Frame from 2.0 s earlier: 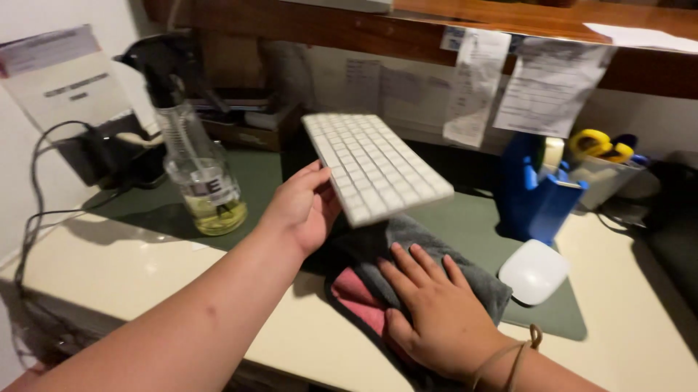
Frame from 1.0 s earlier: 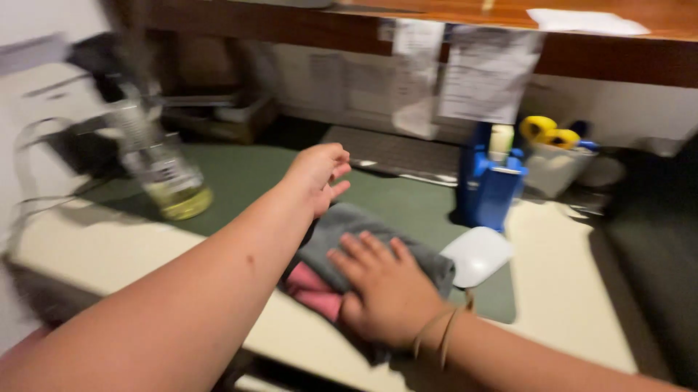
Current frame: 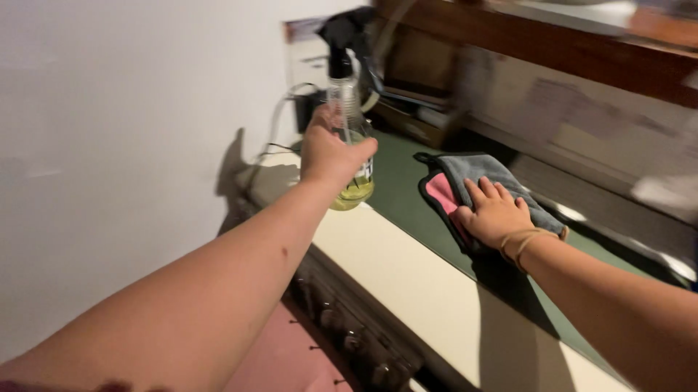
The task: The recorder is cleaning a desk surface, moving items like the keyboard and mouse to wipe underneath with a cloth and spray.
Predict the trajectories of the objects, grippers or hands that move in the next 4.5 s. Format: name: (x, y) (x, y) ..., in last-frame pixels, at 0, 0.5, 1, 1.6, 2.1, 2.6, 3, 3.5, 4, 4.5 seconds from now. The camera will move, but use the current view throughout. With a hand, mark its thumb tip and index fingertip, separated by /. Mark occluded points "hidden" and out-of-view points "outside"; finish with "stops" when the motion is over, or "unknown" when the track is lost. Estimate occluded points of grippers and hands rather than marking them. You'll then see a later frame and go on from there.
grey and pink cloth: (480, 201) (429, 214) (400, 190) (420, 197) (426, 226) (445, 235) (474, 235) (493, 227) (495, 225) (514, 238)
clear spray bottle with black trigger: (349, 131) (330, 126) (314, 124) (328, 123) (330, 130) (336, 132) (352, 151) (339, 157) (285, 211) (325, 274)
left hand: (375, 135)/(344, 101) (356, 161)/(313, 126) (344, 163)/(305, 141) (355, 171)/(313, 146) (355, 175)/(311, 144) (356, 176)/(315, 143) (388, 102)/(326, 56) (366, 130)/(351, 96) (348, 136)/(351, 128) (392, 198)/(387, 204)
right hand: (458, 208)/(464, 178) (437, 234)/(435, 195) (396, 209)/(386, 171) (421, 211)/(410, 170) (417, 240)/(410, 195) (435, 252)/(432, 206) (459, 247)/(475, 210) (473, 242)/(482, 203) (481, 234)/(490, 197) (492, 247)/(511, 214)

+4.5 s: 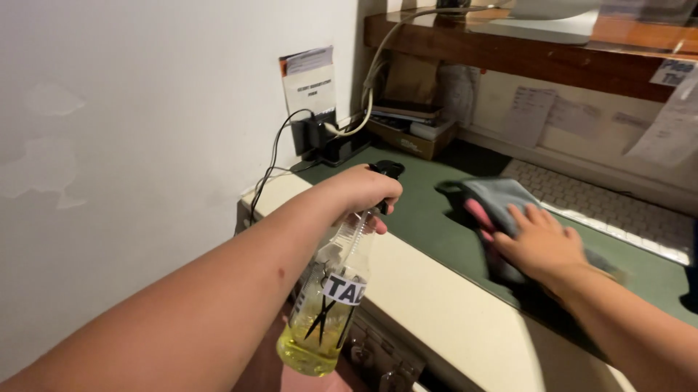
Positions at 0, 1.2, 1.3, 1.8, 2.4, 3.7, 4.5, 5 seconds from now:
grey and pink cloth: (518, 229) (397, 212) (414, 188) (402, 208) (409, 208) (540, 230) (451, 299) (322, 203)
clear spray bottle with black trigger: (336, 278) (305, 144) (297, 138) (318, 154) (320, 154) (329, 150) (299, 196) (223, 297)
left hand: (394, 200)/(389, 207) (285, 66)/(286, 54) (278, 74)/(276, 55) (316, 86)/(321, 93) (319, 89)/(325, 100) (339, 97)/(338, 102) (301, 145)/(303, 156) (186, 249)/(185, 247)
right hand: (498, 240)/(513, 206) (387, 234)/(372, 196) (417, 204)/(400, 170) (396, 229)/(380, 189) (402, 225)/(394, 184) (517, 246)/(534, 209) (432, 324)/(437, 261) (303, 222)/(304, 186)

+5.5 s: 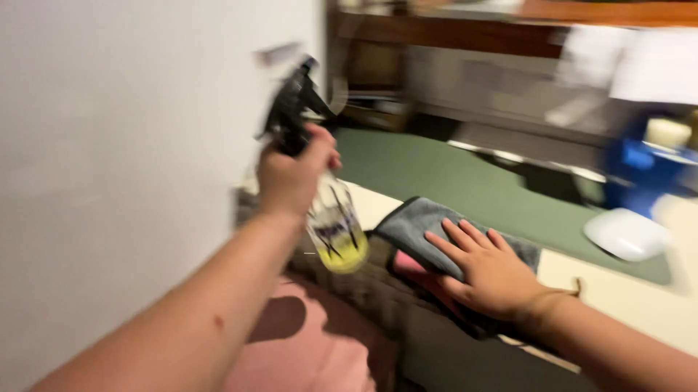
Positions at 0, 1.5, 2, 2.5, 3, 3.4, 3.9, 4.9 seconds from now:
white keyboard: (529, 152) (529, 152) (529, 152) (529, 152) (512, 143) (475, 130) (447, 119) (477, 112)
grey and pink cloth: (453, 256) (499, 230) (491, 191) (528, 175) (534, 195) (523, 189) (498, 185) (500, 182)
clear spray bottle with black trigger: (322, 191) (378, 130) (376, 118) stops
left hand: (326, 134)/(328, 140) (404, 116)/(374, 109) (392, 140)/(359, 112) (518, 137)/(529, 129) (589, 173)/(604, 164) (544, 156)/(555, 154) (476, 130)/(474, 119) (432, 104)/(411, 80)
right hand: (447, 283)/(427, 232) (498, 252)/(496, 210) (482, 206)/(482, 173) (491, 181)/(502, 157) (502, 195)/(506, 167) (513, 208)/(512, 171) (503, 204)/(491, 174) (499, 207)/(488, 171)

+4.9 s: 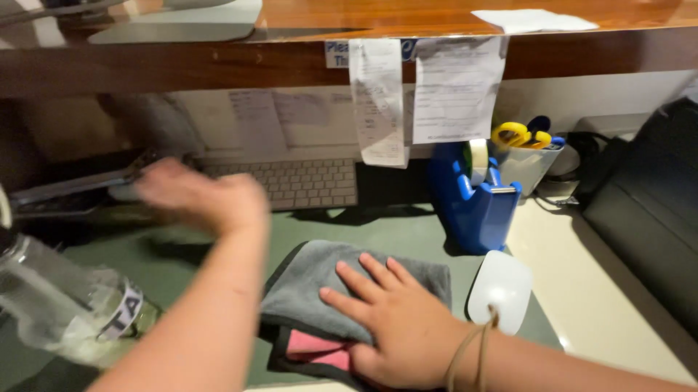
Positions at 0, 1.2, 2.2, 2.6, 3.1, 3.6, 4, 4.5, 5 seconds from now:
grey and pink cloth: (349, 305) (422, 357) (412, 283) (489, 294) (583, 282) (626, 350) (565, 273) (469, 220) (475, 262)
white computer mouse: (499, 291) (498, 226) (387, 193) (399, 192) (419, 190) stops
blue tape dispenser: (478, 198) (478, 198) (478, 198) (478, 198) (479, 187) (462, 192) (438, 231) (381, 278) (365, 285)
left hand: (218, 184)/(160, 164) (515, 277)/(483, 227) (406, 163)/(400, 141) (473, 215)/(452, 181) (535, 214)/(478, 184) (503, 211)/(472, 196) (464, 261)/(432, 233) (387, 349)/(359, 316) (381, 382)/(349, 316)
right hand: (362, 351)/(328, 292) outside/(403, 354) (404, 308)/(398, 254) (492, 330)/(459, 270) (577, 301)/(577, 248) outside/(622, 328) (580, 287)/(557, 283) (448, 227)/(447, 206) (458, 285)/(457, 238)

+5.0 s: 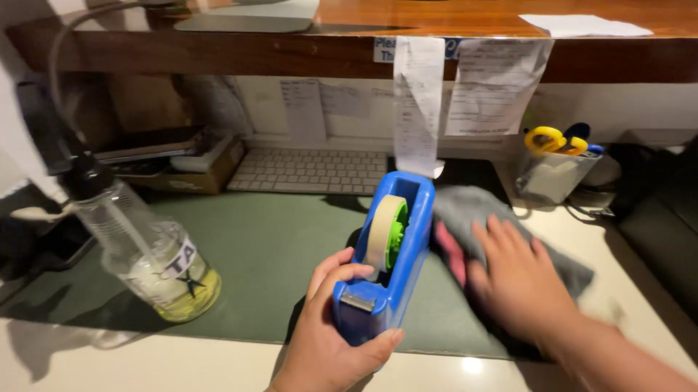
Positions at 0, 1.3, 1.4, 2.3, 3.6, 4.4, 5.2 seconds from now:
grey and pink cloth: (496, 248) (641, 346) (659, 369) (597, 278) (593, 204) (563, 234) (570, 233)
blue tape dispenser: (384, 256) (506, 188) (498, 174) (470, 158) stops
clear plastic holder with scissors and stationery: (554, 170) (554, 170) (554, 170) (554, 170) (553, 240) (476, 249) (479, 259)
left hand: (391, 335)/(367, 277) (542, 206)/(499, 171) (535, 195)/(495, 164) (575, 151)/(570, 127) (523, 257)/(506, 256) (453, 283)/(429, 276) (464, 298)/(439, 278)
right hand: (477, 269)/(480, 224) (623, 383)/(631, 314) outside/(647, 336) (584, 297)/(572, 250) (502, 213)/(496, 198) (520, 244)/(523, 208) (511, 246)/(528, 207)

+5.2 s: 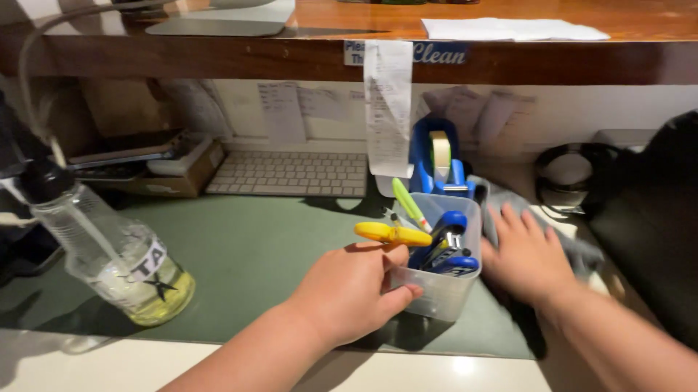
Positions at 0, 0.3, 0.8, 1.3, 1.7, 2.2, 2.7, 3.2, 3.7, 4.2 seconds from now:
grey and pink cloth: (529, 231) (533, 238) (552, 291) (553, 298) (541, 265) (563, 303) (593, 349) (582, 302) (587, 297) (595, 328)
clear plastic holder with scissors and stationery: (434, 257) (441, 264) (438, 278) (439, 284) (442, 276) (447, 279) (452, 275) (497, 277) (562, 175) (517, 163)
left hand: (417, 294)/(395, 277) (424, 305)/(396, 284) (415, 313)/(398, 286) (409, 336)/(398, 259) (427, 323)/(386, 226) (437, 301)/(428, 203) (437, 312)/(427, 246) (463, 302)/(444, 268) (532, 204)/(503, 195) (518, 171)/(495, 158)
right hand: (476, 245)/(492, 207) (473, 245)/(490, 208) (495, 308)/(501, 258) (498, 307)/(509, 262) (487, 274)/(501, 230) (513, 324)/(532, 266) (555, 378)/(571, 308) (552, 326)/(565, 273) (565, 312)/(581, 262) (563, 359)/(574, 295)

